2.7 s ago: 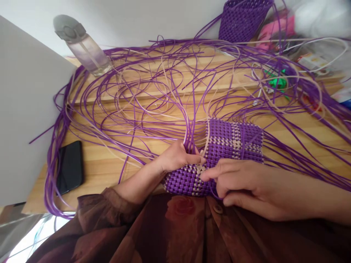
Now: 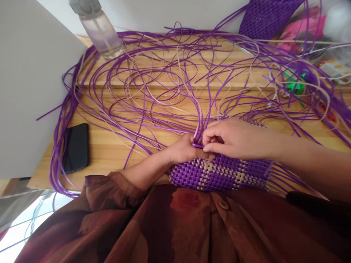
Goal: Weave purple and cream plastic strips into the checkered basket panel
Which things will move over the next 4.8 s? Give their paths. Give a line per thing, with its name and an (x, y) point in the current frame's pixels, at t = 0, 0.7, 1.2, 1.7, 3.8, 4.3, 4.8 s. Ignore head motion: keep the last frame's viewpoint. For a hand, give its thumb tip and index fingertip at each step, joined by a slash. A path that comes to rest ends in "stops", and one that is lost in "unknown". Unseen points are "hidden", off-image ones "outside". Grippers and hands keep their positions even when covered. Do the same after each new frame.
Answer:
purple and cream checkered woven panel: (222, 167) (223, 165) (221, 168) hidden (224, 160) stops
purple plastic strip: (197, 145) (193, 129) (170, 136) (179, 135) hidden (191, 118) (198, 132)
right hand: (206, 149)/(207, 151) (183, 127)/(189, 134) (207, 152)/(210, 153) (174, 144)/(183, 147) unknown

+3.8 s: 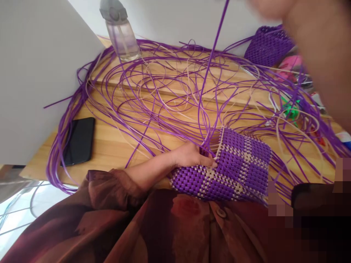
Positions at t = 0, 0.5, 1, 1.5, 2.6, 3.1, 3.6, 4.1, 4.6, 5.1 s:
purple and cream checkered woven panel: (226, 169) (225, 172) (225, 170) (225, 175) (226, 173) (225, 174) (225, 177) (224, 174) stops
cream plastic strip: (221, 140) hidden hidden hidden (214, 159) stops
purple plastic strip: hidden (200, 126) (205, 140) (188, 140) (190, 141) hidden hidden hidden hidden hidden
left hand: (219, 167)/(210, 164) (217, 166)/(211, 161) (219, 166)/(210, 165) (217, 166)/(213, 160) (211, 157)/(212, 159) unknown

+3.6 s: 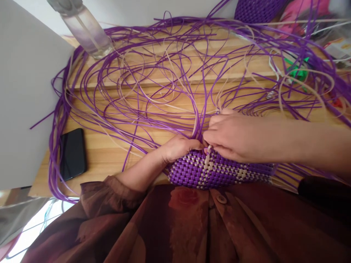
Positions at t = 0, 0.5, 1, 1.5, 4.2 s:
left hand: (203, 147)/(207, 149) (204, 146)/(209, 151) (203, 147)/(203, 150) (198, 147)/(196, 150) (214, 152)/(212, 151)
right hand: (211, 146)/(217, 148) (214, 145)/(220, 150) (219, 146)/(208, 148) (213, 149)/(210, 149) (184, 103)/(177, 106)

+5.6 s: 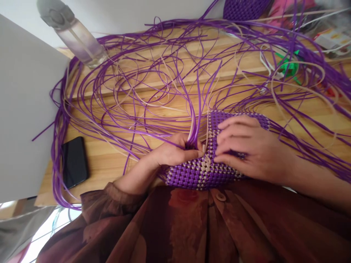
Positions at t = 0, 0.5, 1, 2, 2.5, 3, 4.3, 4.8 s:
purple and cream checkered woven panel: (215, 162) (218, 148) (220, 148) (223, 147) (222, 161) (224, 157) (219, 174) (221, 158)
cream plastic strip: (207, 135) (209, 161) (213, 164) (208, 159) (211, 163) (212, 121) (210, 130) (210, 130)
purple plastic strip: (165, 139) (164, 139) (165, 141) (167, 142) (167, 141) (167, 141) (175, 142) hidden
left hand: (204, 155)/(202, 156) (205, 154)/(201, 156) (204, 153)/(201, 156) (208, 153)/(204, 154) (209, 151)/(205, 154) (209, 153)/(204, 154) (199, 163)/(200, 156) (202, 162)/(200, 156)
right hand: (216, 157)/(215, 154) (215, 168)/(218, 172) (217, 173)/(221, 177) (205, 171)/(212, 175) (207, 139)/(206, 139) (216, 99)/(219, 101) (195, 151)/(193, 146) unknown

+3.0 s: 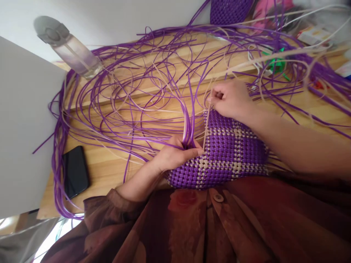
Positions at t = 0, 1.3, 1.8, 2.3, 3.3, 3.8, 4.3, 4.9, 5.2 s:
purple and cream checkered woven panel: (220, 155) (217, 171) (218, 156) (218, 154) (216, 159) (215, 160) (217, 167) (215, 165) (215, 162)
cream plastic strip: (208, 121) (205, 129) (205, 129) (205, 129) hidden hidden hidden hidden hidden
purple plastic strip: (165, 143) (173, 144) hidden hidden hidden hidden hidden hidden hidden
purple plastic strip: hidden hidden hidden hidden hidden (212, 153) (202, 150) (199, 149) (199, 146)
left hand: (206, 152)/(202, 154) (197, 163)/(198, 156) (200, 161)/(198, 156) (200, 160)/(198, 153) (200, 159)/(195, 152) (200, 159)/(197, 154) (202, 160)/(198, 154) (204, 157)/(200, 150) (205, 157)/(197, 151)
right hand: (209, 99)/(212, 101) (193, 151)/(190, 147) unknown

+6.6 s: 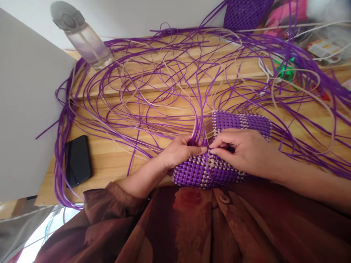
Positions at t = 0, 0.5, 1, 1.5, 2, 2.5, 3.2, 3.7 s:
purple and cream checkered woven panel: (222, 163) (222, 163) (221, 162) (222, 153) (222, 159) (223, 158) (223, 143) (223, 160)
purple plastic strip: (209, 157) (209, 155) (211, 153) (217, 159) (210, 146) (206, 139) (213, 178) (208, 144)
right hand: (214, 150)/(214, 151) (215, 149)/(217, 153) (219, 148)/(217, 148) (229, 166)/(221, 161) (218, 146)/(214, 154) (209, 131)/(208, 134) (224, 175)/(223, 184) (212, 144)/(215, 145)

